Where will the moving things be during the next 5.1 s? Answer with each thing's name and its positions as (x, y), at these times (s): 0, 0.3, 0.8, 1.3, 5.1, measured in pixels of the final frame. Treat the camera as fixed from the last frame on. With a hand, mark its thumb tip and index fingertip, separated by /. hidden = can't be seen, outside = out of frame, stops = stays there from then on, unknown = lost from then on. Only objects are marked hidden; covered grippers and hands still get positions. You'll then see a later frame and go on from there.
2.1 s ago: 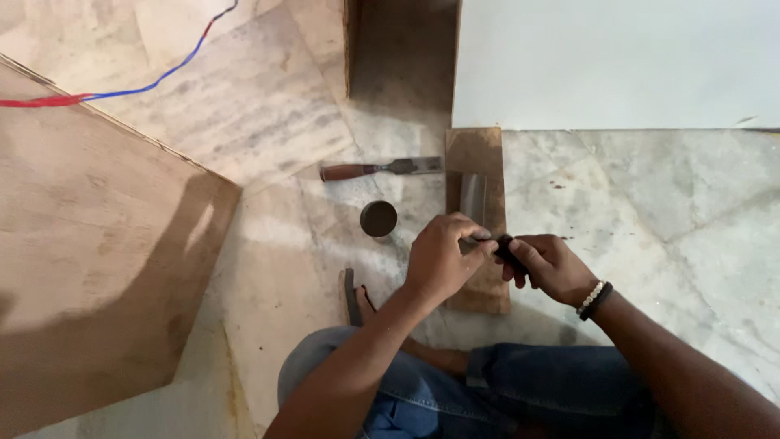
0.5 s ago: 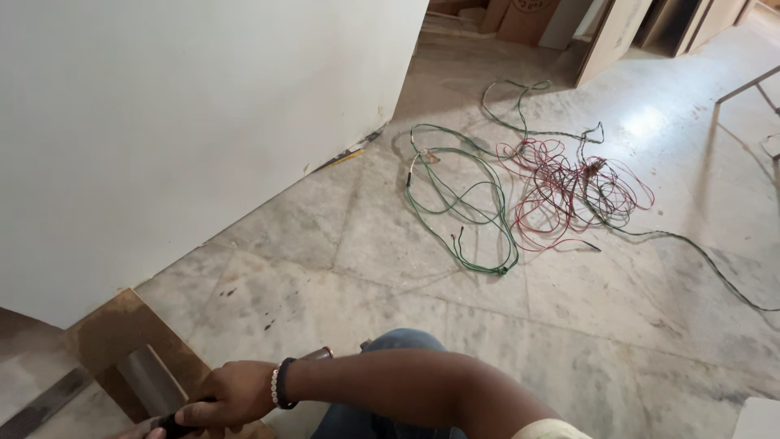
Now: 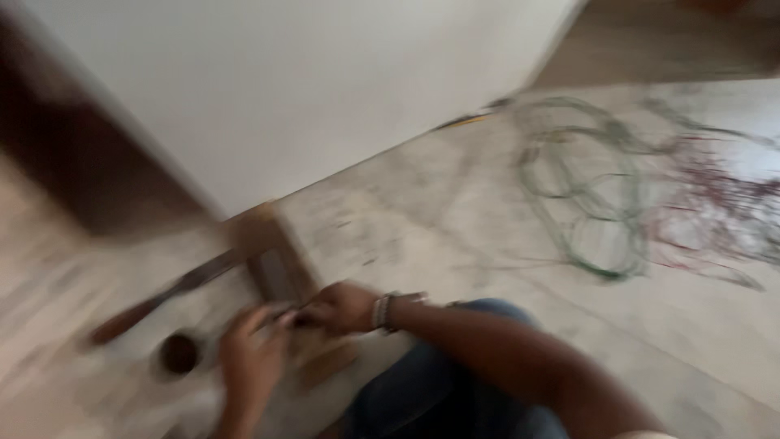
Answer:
wide chisel with dark handle: (341, 312) (318, 337) (319, 352) (294, 346) (307, 344)
left hand: (285, 320)/(279, 315) (282, 335)/(281, 329) (276, 339)/(271, 342) (105, 342)/(119, 355) (250, 334)/(259, 325)
right hand: (304, 313)/(308, 319) (301, 328)/(313, 346) (315, 342)/(319, 348) (270, 365)/(269, 336) (290, 317)/(285, 331)

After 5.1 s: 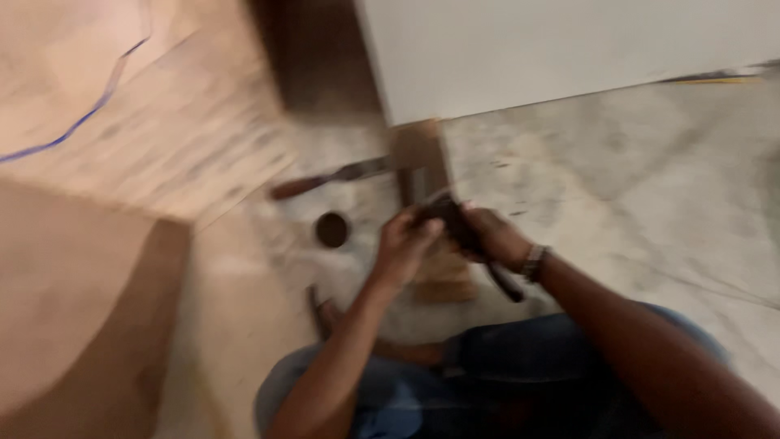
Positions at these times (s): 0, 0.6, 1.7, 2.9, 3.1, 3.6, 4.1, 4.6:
wide chisel with dark handle: (478, 248) (467, 262) (475, 257) (489, 253) (485, 255) (486, 253) (505, 224) (504, 220)
left hand: (436, 221)/(439, 214) (436, 229)/(436, 223) (413, 214)/(403, 222) (465, 288)/(433, 251) (464, 285)/(432, 250) (463, 286)/(439, 260) (463, 290)/(447, 259) (477, 299)/(448, 254)
right hand: (465, 217)/(454, 227) (463, 217)/(442, 235) (465, 215)/(449, 225) (471, 214)/(456, 216) (470, 213)/(455, 222) (464, 225)/(454, 222) (451, 235)/(440, 224) (448, 234)/(436, 228)

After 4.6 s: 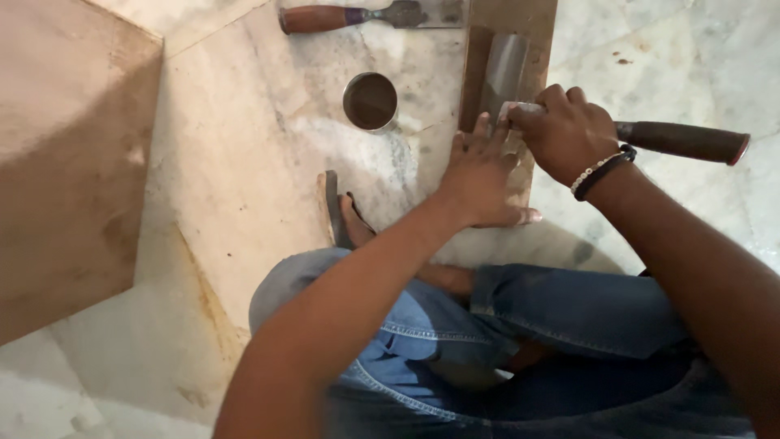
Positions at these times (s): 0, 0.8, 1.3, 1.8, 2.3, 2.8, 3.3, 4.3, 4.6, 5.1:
wide chisel with dark handle: (619, 130) (624, 96) (623, 124) (622, 143) (616, 135) (615, 112) (622, 69) (630, 95) (622, 69) (624, 70)
left hand: (533, 222)/(512, 154) (561, 193)/(529, 119) (548, 216)/(522, 133) (541, 223)/(522, 142) (523, 215)/(517, 129) (515, 159)/(474, 102) (471, 161)/(455, 125) (469, 176)/(459, 126) (468, 169)/(463, 123) (472, 172)/(467, 130)
right hand: (526, 128)/(512, 114) (523, 108)/(522, 99) (520, 123)/(517, 114) (521, 127)/(512, 116) (518, 125)/(515, 112) (513, 104)/(516, 88) (509, 85)/(515, 66) (515, 110)/(519, 91) (511, 95)/(513, 76) (517, 90)/(516, 69)

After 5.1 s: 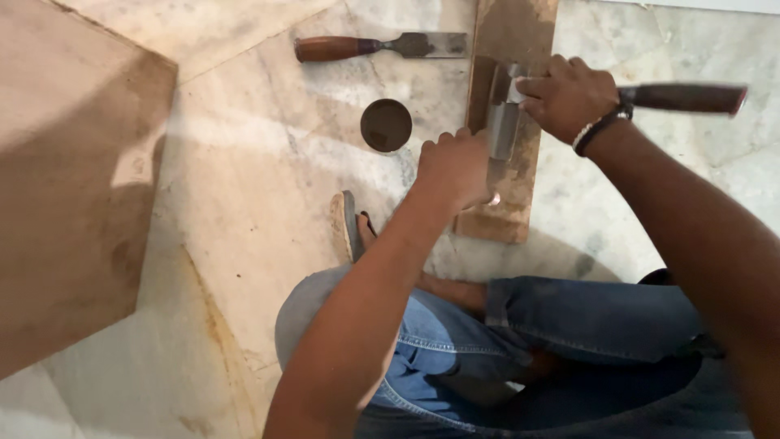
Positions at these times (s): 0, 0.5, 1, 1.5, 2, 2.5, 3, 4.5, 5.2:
wide chisel with dark handle: (623, 95) (628, 100) (628, 118) (627, 132) (622, 154) (615, 144) (620, 145) (667, 209) (586, 190)
left hand: (485, 189)/(479, 150) (486, 200)/(483, 153) (484, 172)/(483, 144) (494, 169)/(492, 146) (494, 164)/(493, 143) (492, 165)/(496, 147) (492, 163)/(493, 139) (502, 189)/(487, 137) (600, 221)/(582, 216)
right hand: (524, 114)/(522, 95) (524, 118)/(522, 98) (527, 126)/(526, 110) (525, 134)/(531, 113) (524, 153)/(521, 136) (516, 143)/(515, 127) (527, 137)/(527, 120) (649, 131)/(617, 134) (624, 139)/(576, 145)

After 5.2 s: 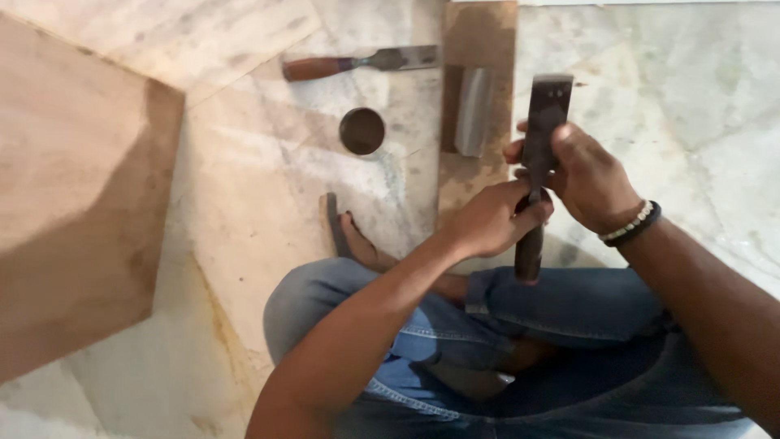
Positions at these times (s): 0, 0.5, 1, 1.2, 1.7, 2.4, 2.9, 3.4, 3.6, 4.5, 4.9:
wide chisel with dark handle: (537, 178) (474, 110) (442, 81) (451, 83) (466, 100) (487, 105) (539, 169) (541, 180) (541, 177) (611, 135) (604, 142)
left hand: (551, 206)/(541, 204) (528, 229)/(498, 211) (529, 240)/(520, 199) (531, 242)/(516, 200) (527, 236)/(509, 203) (521, 231)/(513, 204) (516, 240)/(493, 202) (525, 231)/(500, 198) (525, 233)/(507, 198) (501, 211)/(502, 156) (527, 200)/(510, 136)
right hand: (564, 129)/(526, 138) (451, 104)/(465, 104) (391, 114)/(401, 103) (398, 114)/(413, 107) (413, 110)/(421, 100) (444, 114)/(461, 111) (524, 161)/(514, 151) (578, 108)/(526, 133) (579, 114)/(527, 129) (520, 140)/(511, 118) (515, 136)/(510, 125)

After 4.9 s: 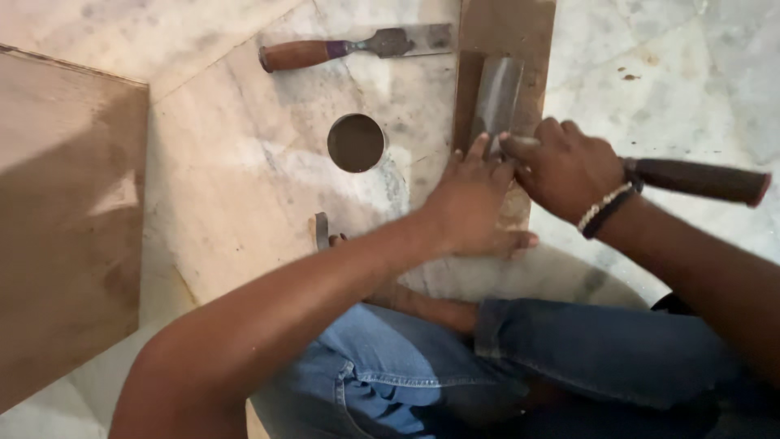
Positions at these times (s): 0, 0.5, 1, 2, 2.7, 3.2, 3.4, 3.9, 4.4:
wide chisel with dark handle: (626, 167) (624, 171) (629, 133) (632, 107) (625, 146) (626, 116) (624, 163) (618, 193) (628, 176)
left hand: (527, 231)/(512, 148) (513, 220)/(500, 150) (494, 203)/(509, 125) (527, 183)/(509, 99) (511, 218)/(502, 124) (527, 189)/(509, 99) (509, 227)/(498, 136) (510, 247)/(500, 154) (498, 228)/(503, 139)
right hand: (518, 150)/(512, 133) (513, 152)/(507, 131) (518, 135)/(516, 115) (515, 118)/(511, 93) (516, 134)/(517, 122) (516, 111)/(522, 95) (513, 142)/(522, 133) (511, 162)/(515, 148) (514, 155)/(516, 137)

